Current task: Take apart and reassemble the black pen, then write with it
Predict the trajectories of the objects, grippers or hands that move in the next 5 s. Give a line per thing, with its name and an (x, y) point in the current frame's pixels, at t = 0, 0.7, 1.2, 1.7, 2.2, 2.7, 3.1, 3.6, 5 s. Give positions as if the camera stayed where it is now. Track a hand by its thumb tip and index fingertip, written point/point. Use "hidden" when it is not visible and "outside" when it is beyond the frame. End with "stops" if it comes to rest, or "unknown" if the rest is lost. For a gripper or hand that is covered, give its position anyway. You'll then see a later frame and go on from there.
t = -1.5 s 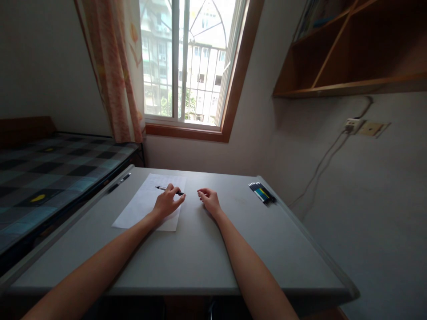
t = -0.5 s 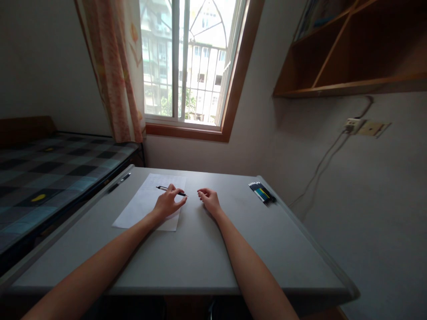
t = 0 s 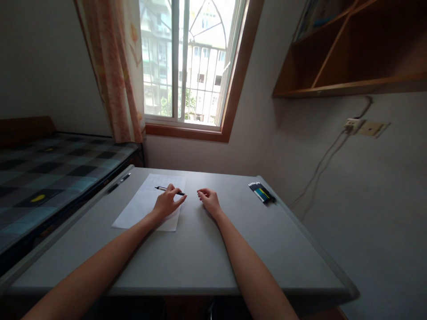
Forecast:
left hand: (185, 197)/(181, 195) (185, 197)/(180, 195) (185, 197)/(181, 195) (185, 197)/(181, 195) (186, 197)/(181, 195) (185, 197)/(181, 195) (184, 195)/(181, 191) (179, 191)/(183, 185) (185, 197)/(184, 195)
right hand: (199, 193)/(197, 193) (200, 197)/(197, 197) (200, 199)/(195, 196) (200, 200)/(197, 201) (192, 204)/(193, 195) (192, 204)/(193, 196) (192, 204)/(192, 196) (192, 204)/(193, 196) (196, 200)/(194, 199)

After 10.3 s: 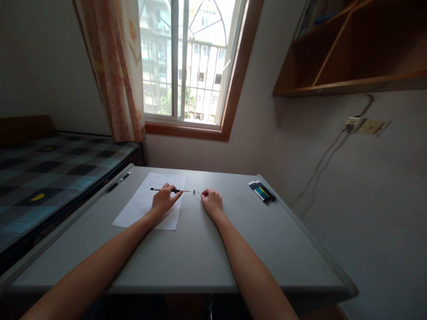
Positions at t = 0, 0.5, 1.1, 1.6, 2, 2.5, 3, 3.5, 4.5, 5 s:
thin ink refill: (177, 191) (177, 191) (177, 191) (177, 191) (177, 191) (177, 191) (179, 192) (181, 192) (192, 190) (192, 190)
right hand: (203, 195)/(202, 197) (203, 196)/(203, 198) (201, 197)/(200, 198) (198, 198)/(198, 196) (195, 200)/(196, 194) (197, 198)/(196, 193) (189, 201)/(185, 197) (192, 197)/(188, 196) (201, 191)/(197, 193) (201, 190)/(198, 193)

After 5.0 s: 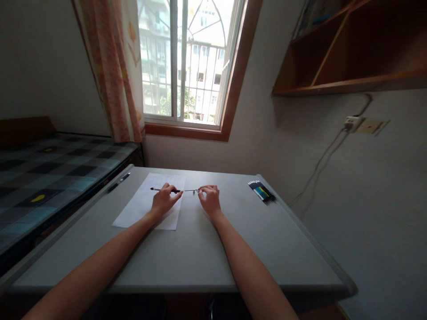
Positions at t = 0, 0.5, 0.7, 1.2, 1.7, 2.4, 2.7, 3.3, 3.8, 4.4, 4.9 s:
thin ink refill: (192, 190) (194, 190) (195, 190) (202, 187) (205, 190) (205, 192) (205, 192) (204, 190) stops

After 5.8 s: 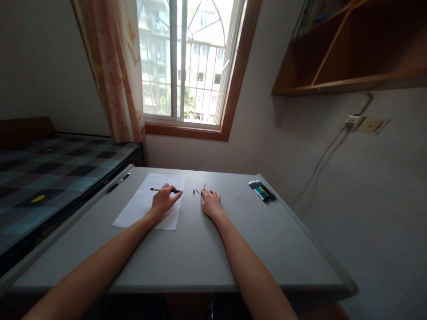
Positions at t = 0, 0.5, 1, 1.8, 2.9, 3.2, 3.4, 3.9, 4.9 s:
black pen grip section: (177, 191) (176, 191) (177, 191) (180, 188) (184, 193) stops
right hand: (203, 197)/(201, 192) (202, 197)/(200, 191) (202, 197)/(201, 190) (201, 198)/(203, 188) (189, 200)/(184, 196) (190, 200)/(185, 196) (190, 199)/(186, 198) stops

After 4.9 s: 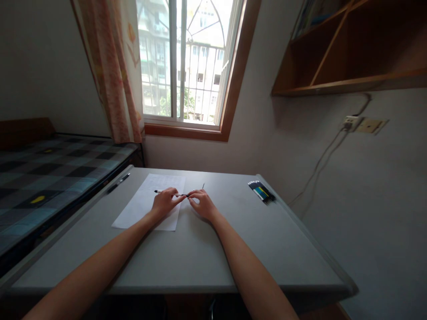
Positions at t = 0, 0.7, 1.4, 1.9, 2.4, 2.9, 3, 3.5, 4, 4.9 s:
black pen grip section: (186, 195) (188, 195) (188, 195) (188, 195) (189, 194) (195, 188) (197, 187) (205, 187) (208, 188) (211, 186)
right hand: (190, 199)/(187, 200) (192, 198)/(189, 200) (192, 197)/(189, 200) (192, 197)/(190, 200) (193, 197)/(190, 199) (198, 192)/(194, 193) (200, 191)/(197, 191) (206, 191)/(206, 191) (209, 188)/(206, 187) (212, 188)/(210, 187)

